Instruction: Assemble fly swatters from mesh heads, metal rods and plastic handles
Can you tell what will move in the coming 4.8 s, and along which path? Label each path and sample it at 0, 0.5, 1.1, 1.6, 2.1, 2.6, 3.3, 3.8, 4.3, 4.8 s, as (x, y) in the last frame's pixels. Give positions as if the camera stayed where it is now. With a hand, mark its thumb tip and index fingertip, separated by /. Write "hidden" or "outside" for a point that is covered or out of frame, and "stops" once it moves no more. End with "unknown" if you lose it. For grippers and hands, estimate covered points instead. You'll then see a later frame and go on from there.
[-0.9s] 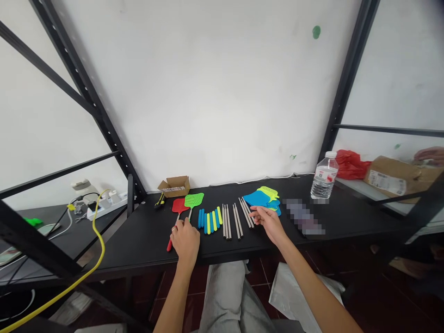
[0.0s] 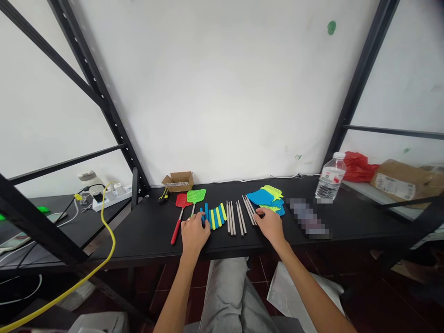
blue plastic handle: (202, 214) (203, 214) (210, 216) (226, 213) (227, 215) (226, 214) (227, 218) (225, 215) (224, 212) (227, 215)
metal rod: (251, 207) (252, 208) (267, 198) (267, 208) (261, 211) (261, 212) (259, 212) (254, 209) (250, 209) (251, 212)
left hand: (205, 221)/(205, 215) (202, 223)/(202, 214) (199, 217)/(204, 211) (219, 214)/(223, 206) (218, 214)/(223, 211) (217, 213)/(220, 211) (216, 213)/(223, 215) (215, 212)/(219, 211) (217, 214)/(218, 210) (219, 214)/(221, 213)
right hand: (257, 214)/(255, 211) (257, 215)/(255, 213) (262, 206)/(261, 208) (261, 208)/(258, 207) (259, 210)/(255, 210) (262, 208)/(257, 210) (260, 209)/(258, 213) (261, 207)/(257, 205) (260, 208)/(256, 209) (257, 210)/(256, 215)

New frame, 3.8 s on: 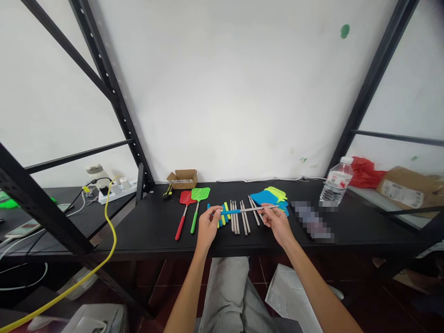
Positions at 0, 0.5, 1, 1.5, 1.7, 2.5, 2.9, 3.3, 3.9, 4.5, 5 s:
blue plastic handle: (230, 213) (230, 211) (233, 213) (233, 214) (233, 214) (220, 215) (219, 215) (222, 216) stops
metal rod: (259, 209) (256, 209) (256, 211) (256, 212) (255, 213) (241, 204) (241, 204) (244, 208) (246, 211) stops
blue mesh swatter head: (264, 197) (264, 197) (264, 197) (264, 197) (264, 197) (264, 195) (267, 192) (270, 201) stops
left hand: (220, 210)/(224, 209) (222, 212)/(223, 208) (224, 212)/(226, 212) (224, 212)/(226, 218) (226, 213)/(229, 219) (224, 212)/(226, 213) (223, 212)/(225, 214) (226, 214)/(227, 216) (227, 216)/(228, 217) stops
right hand: (266, 207)/(262, 205) (265, 208)/(261, 209) (262, 210)/(261, 215) (261, 212)/(258, 215) (260, 213)/(256, 213) (261, 202)/(272, 198) (269, 191)/(274, 191) (267, 208)/(271, 206) stops

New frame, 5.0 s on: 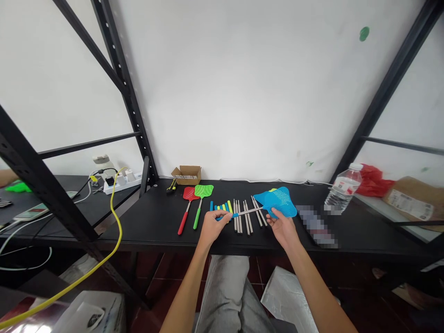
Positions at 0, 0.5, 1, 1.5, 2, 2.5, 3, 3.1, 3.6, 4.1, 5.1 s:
blue plastic handle: (227, 216) (228, 217) (228, 216) (231, 217) (210, 211) (193, 217) (191, 222) stops
metal rod: (250, 211) (250, 211) (250, 211) (252, 211) (221, 197) (196, 203) stops
blue mesh swatter head: (278, 203) (277, 203) (277, 203) (278, 201) (239, 182) (201, 189) stops
blue plastic handle: (212, 205) (212, 205) (212, 205) (212, 205) (212, 205) (212, 205) (212, 205) (212, 205) (214, 206) (217, 207) (226, 208)
metal rod: (261, 214) (261, 214) (261, 214) (261, 214) (261, 214) (261, 214) (261, 214) (261, 214) (260, 208) (257, 211) (266, 202)
left hand: (231, 214)/(232, 218) (231, 214)/(231, 218) (233, 216)/(232, 218) (236, 219)/(236, 217) (212, 211)/(213, 202) (195, 215)/(192, 212) (216, 214)/(213, 208) (218, 212)/(215, 207) (220, 213)/(216, 210) (215, 214)/(217, 210) (220, 213)/(225, 209)
right hand: (272, 210)/(276, 210) (270, 210)/(272, 208) (268, 210)/(269, 208) (271, 209)/(270, 209) (268, 209)/(263, 208) (269, 209)/(262, 208) (269, 209)/(264, 209) (271, 208)/(266, 208) (260, 217)/(260, 212) (261, 218)/(261, 213) (271, 208)/(263, 213)

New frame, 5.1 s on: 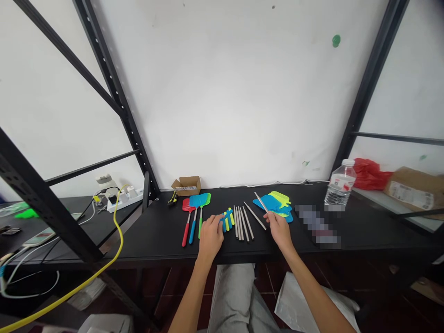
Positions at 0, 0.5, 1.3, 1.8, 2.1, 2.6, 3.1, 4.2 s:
blue plastic handle: (225, 216) (232, 220) (233, 222) (233, 222) (233, 223) (233, 225) (233, 224) (232, 221)
metal rod: (264, 206) (270, 207) (270, 216) (267, 218) (265, 219) (264, 219) (263, 219) (256, 215)
left hand: (221, 222)/(225, 217) (222, 225)/(230, 216) (223, 224)/(231, 219) (223, 226)/(232, 220) (222, 226)/(233, 219) (222, 226)/(234, 220) (226, 226)/(235, 221) (224, 224)/(232, 219)
right hand: (270, 212)/(264, 218) (271, 213)/(268, 213) (267, 216)/(265, 217) (266, 217)/(261, 218) (266, 216)/(261, 218) (264, 218)/(259, 217) (262, 220)/(257, 217) (270, 213)/(265, 212)

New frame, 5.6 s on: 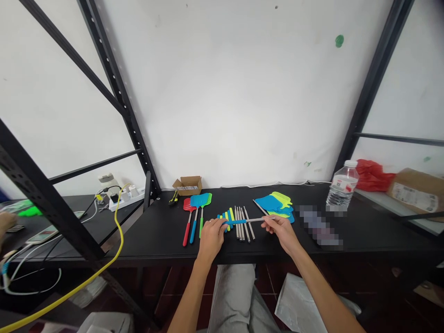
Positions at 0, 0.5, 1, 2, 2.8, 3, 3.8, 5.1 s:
metal rod: (258, 219) (258, 222) (251, 219) (247, 216) (248, 216) (248, 216) (248, 221) (248, 226)
blue mesh swatter head: (269, 203) (269, 203) (269, 203) (271, 202) (276, 190) (275, 198) (281, 239) (287, 243)
right hand: (265, 217)/(263, 220) (264, 218)/(264, 228) (266, 214)/(263, 213) (277, 203)/(282, 202) (286, 197)/(286, 197) (287, 199)/(287, 201) (268, 225)/(263, 223) (271, 230)/(265, 229)

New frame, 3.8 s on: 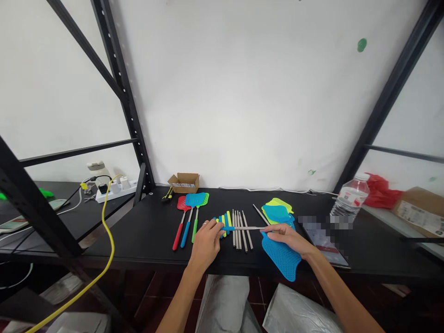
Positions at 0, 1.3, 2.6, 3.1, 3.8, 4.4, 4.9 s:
blue plastic handle: (225, 228) (223, 230) (229, 242) (225, 233) (195, 222) (203, 229) (206, 228)
metal rod: (248, 228) (247, 235) (252, 250) (247, 235) (204, 213) (208, 217) (210, 217)
blue mesh swatter head: (282, 253) (289, 259) (296, 272) (288, 246) (217, 203) stops
left hand: (221, 229)/(226, 229) (218, 229)/(225, 230) (227, 239)/(233, 243) (222, 231)/(227, 234) (194, 226)/(195, 221) (204, 230)/(203, 226) (208, 227)/(204, 230)
right hand: (269, 236)/(262, 232) (272, 241)/(264, 239) (275, 256)/(268, 255) (270, 229)/(260, 234) (275, 221)/(264, 224) (274, 223)/(264, 223) (269, 225)/(262, 225)

